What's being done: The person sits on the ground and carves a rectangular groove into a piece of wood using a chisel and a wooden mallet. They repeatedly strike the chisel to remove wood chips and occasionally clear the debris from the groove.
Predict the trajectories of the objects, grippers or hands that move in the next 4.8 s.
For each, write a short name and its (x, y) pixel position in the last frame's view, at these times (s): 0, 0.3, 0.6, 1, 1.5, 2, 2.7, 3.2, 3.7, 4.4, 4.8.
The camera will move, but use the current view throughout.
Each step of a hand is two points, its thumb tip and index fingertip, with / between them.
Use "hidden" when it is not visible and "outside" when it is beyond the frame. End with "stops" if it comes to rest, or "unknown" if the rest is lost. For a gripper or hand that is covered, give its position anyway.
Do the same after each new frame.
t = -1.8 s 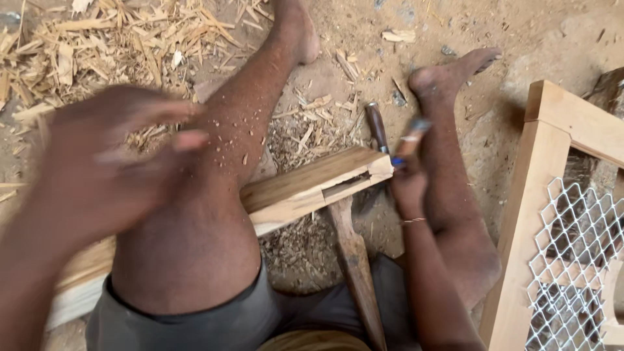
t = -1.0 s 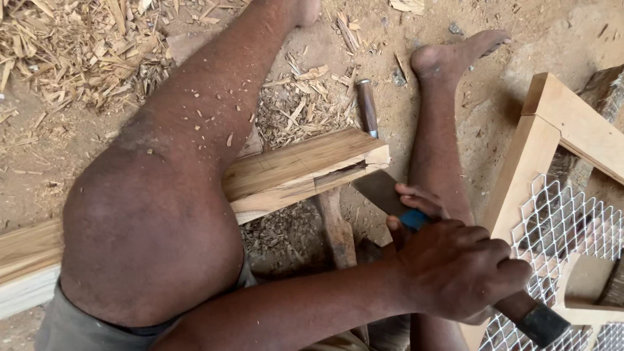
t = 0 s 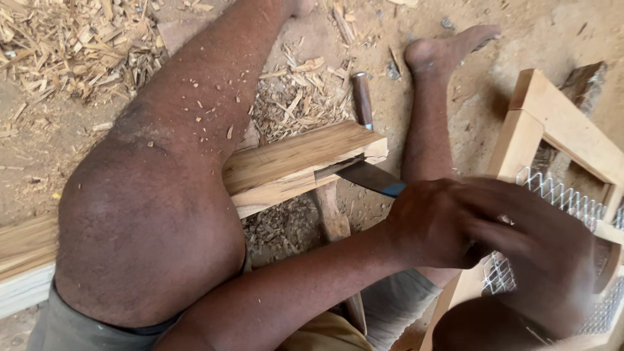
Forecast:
wide chisel with blue neck: (398, 191) (398, 195) (399, 191) (399, 189) (385, 188) (373, 180) (362, 195) (384, 177) (377, 191) (388, 165) (413, 175)
left hand: (500, 237)/(494, 219) (490, 239)/(482, 226) (491, 231)/(481, 222) (488, 225)/(472, 223) (456, 211)/(443, 206) (454, 206)/(439, 197) (461, 217)/(451, 200) (470, 220)/(460, 201) (462, 223)/(450, 201) (428, 213)/(419, 194) (432, 210)/(432, 190)
right hand: (482, 231)/(478, 207) (488, 215)/(480, 186) (478, 214)/(470, 187) (478, 204)/(468, 186) (450, 195)/(442, 179) (442, 193)/(439, 180) (432, 212)/(427, 192) (449, 200)/(437, 178) (446, 198)/(440, 183) (433, 191)/(433, 182) (419, 196)/(414, 194)

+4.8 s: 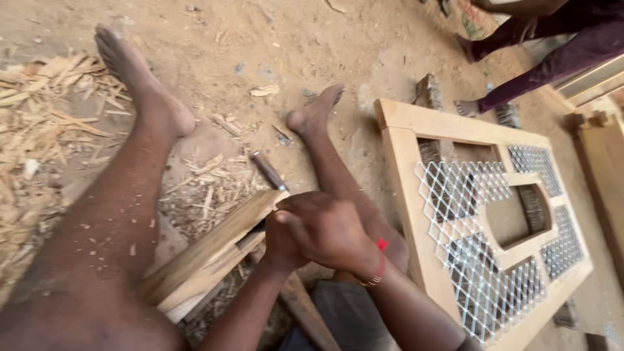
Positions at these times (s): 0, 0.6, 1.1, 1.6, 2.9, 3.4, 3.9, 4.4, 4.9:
wide chisel with blue neck: (278, 197) (307, 195) (294, 180) (270, 185) stops
long wooden beam with a rectangular slot: (192, 270) (192, 270) (192, 270) (192, 270) (162, 257) (162, 258) (159, 262) (149, 250) (155, 245)
left hand: (330, 208)/(324, 193) (348, 193)/(335, 190) (310, 182)/(292, 162) (286, 187)/(278, 171) (258, 211)/(234, 180) (259, 209)/(234, 182) (257, 209)/(233, 185) (245, 203)/(223, 183) (247, 203)/(226, 184)
right hand: (295, 208)/(297, 207) (307, 226)/(313, 209) (288, 193)/(295, 184) (273, 199)/(274, 185) (299, 187)/(300, 178) (307, 183)/(304, 174) (306, 182)/(304, 173) (307, 182)/(304, 172) (380, 175)/(377, 168)

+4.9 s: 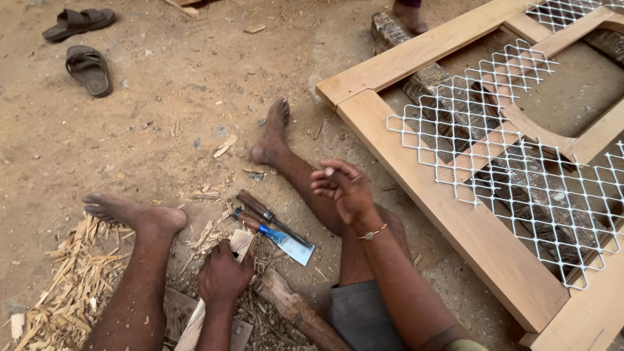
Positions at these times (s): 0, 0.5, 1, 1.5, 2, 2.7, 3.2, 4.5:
long wooden beam with a rectangular slot: (193, 327) (196, 319) (196, 317) (194, 320) (185, 338) (181, 328) stops
small thin wood sliver: hidden hidden hidden hidden (346, 146) (263, 260) (274, 266) (277, 263)
left hand: (250, 256)/(228, 252) (249, 257)/(226, 252) (247, 257)/(224, 254) (247, 256)/(222, 254) (256, 248)/(229, 231) (260, 267)/(262, 262) (276, 275)/(273, 267) (265, 277)/(264, 266)
right hand: (329, 169)/(323, 164) (396, 112)/(387, 105) (440, 26)/(427, 17) outside (354, 157)/(354, 144) (289, 253)/(282, 249) (283, 266)/(279, 258) (289, 251)/(287, 242)

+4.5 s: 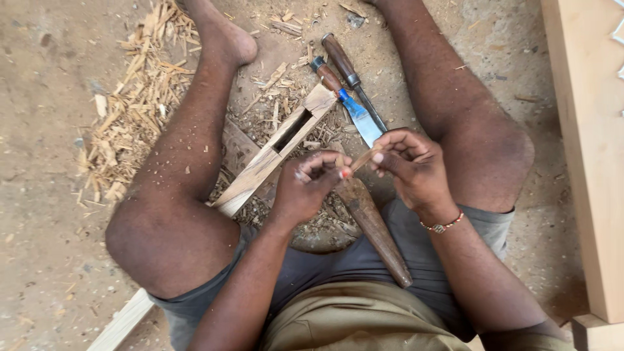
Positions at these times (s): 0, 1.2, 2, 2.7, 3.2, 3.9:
long wooden beam with a rectangular slot: (245, 185) (245, 185) (224, 177) (218, 181) (227, 180) (224, 178)
small thin wood sliver: (362, 161) (364, 151) (317, 98) (313, 97) (319, 94) (323, 96)
left hand: (343, 170)/(346, 158) (317, 150)/(314, 123) (306, 128)/(275, 99) (306, 127)/(273, 92) (306, 119)/(296, 94) (301, 127)/(296, 107)
right hand: (381, 153)/(382, 142) (357, 140)/(357, 140) (321, 99)/(320, 97) (317, 100)/(320, 96) (319, 100)/(323, 97) (326, 101)/(328, 97)

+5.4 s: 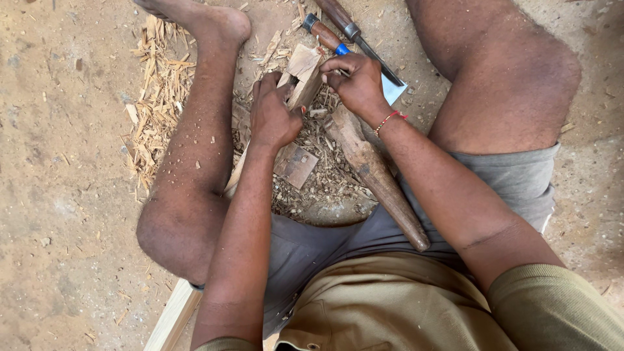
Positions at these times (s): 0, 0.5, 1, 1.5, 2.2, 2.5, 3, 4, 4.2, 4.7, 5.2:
long wooden beam with a rectangular slot: (236, 174) (236, 174) (240, 171) (245, 166) stops
left hand: (300, 109)/(289, 86) (299, 110)/(290, 88) (304, 105)/(291, 89) (301, 104)/(296, 88) (299, 98)/(295, 89) (297, 99)/(295, 89) (299, 104)/(290, 89) (297, 99)/(288, 79) (295, 101)/(289, 87) (298, 99)/(279, 72) (299, 101)/(286, 84)

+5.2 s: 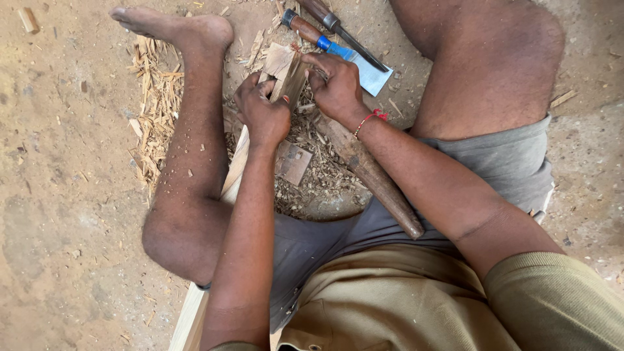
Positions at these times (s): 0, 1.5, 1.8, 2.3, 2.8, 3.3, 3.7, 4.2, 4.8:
small thin wood sliver: (302, 68) (315, 64) (310, 65) (300, 61) (299, 64) (323, 65) (309, 57) (301, 58) (300, 54)
right hand: (310, 72)/(305, 57) (318, 57)/(306, 34) (315, 59)/(311, 44) (308, 54)/(308, 41) (311, 48)/(311, 42) (312, 55)/(309, 47) (310, 58)/(301, 49) (308, 52)/(302, 42) (309, 47)/(305, 36)

